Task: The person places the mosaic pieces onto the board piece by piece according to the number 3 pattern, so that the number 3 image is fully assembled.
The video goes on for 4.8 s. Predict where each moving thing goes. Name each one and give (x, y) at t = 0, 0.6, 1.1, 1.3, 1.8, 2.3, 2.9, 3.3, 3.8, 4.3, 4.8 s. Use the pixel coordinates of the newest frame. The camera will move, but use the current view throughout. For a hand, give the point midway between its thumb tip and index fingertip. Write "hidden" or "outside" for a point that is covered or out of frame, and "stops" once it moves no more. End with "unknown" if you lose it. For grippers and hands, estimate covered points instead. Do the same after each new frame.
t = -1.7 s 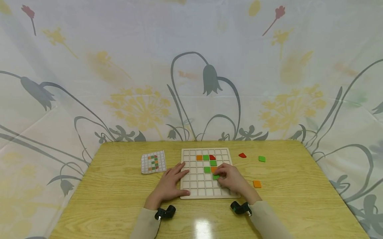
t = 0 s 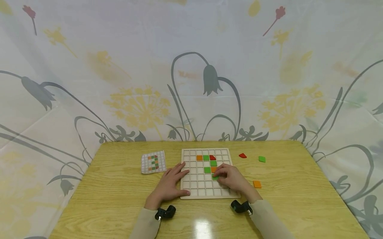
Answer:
right hand: (217, 178) (221, 174) (229, 171) (233, 170) (243, 171) (246, 165) (244, 156) (243, 155) (242, 159) (243, 159) (244, 162)

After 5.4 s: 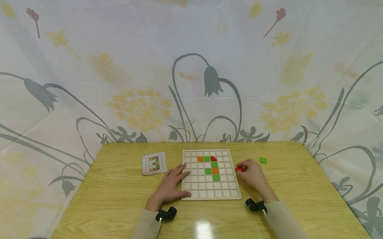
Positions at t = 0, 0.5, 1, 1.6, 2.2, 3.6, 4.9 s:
red quarter-circle mosaic tile: (239, 169) (230, 175) (223, 182) (221, 184) (219, 186) stops
right hand: (238, 169) (228, 175) (222, 182) (221, 184) (218, 186) (217, 185) (232, 178)

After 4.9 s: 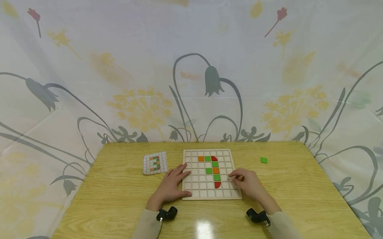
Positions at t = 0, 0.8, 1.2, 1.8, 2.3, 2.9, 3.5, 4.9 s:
green square mosaic tile: (264, 160) (264, 160) (264, 160) (264, 160) (264, 160) (265, 161) (266, 162) (254, 165)
right hand: (232, 178) (256, 176) (267, 170) (266, 158) (263, 159) (264, 159) (264, 158) (253, 163)

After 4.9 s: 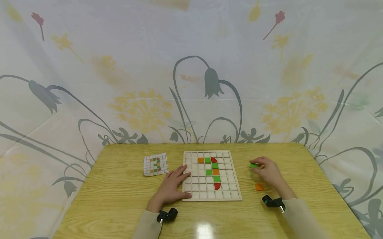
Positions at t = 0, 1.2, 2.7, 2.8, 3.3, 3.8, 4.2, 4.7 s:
green square mosaic tile: (254, 166) (229, 176) (211, 187) stops
right hand: (253, 165) (227, 175) (211, 187) (211, 187) (211, 187) (211, 187) (217, 183) (231, 177)

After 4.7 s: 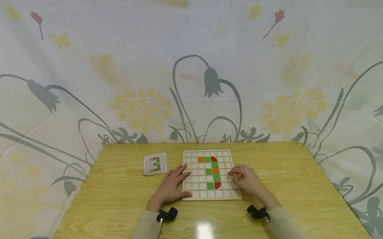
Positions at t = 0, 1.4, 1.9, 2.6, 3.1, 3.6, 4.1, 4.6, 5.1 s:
orange square mosaic tile: (259, 186) (259, 186) (259, 185) (259, 186) (259, 184) (254, 182) (241, 182) (227, 183) (216, 183)
right hand: (231, 176) (257, 184) (258, 184) (256, 185) (256, 185) (252, 182) (239, 182) (226, 183) (215, 184)

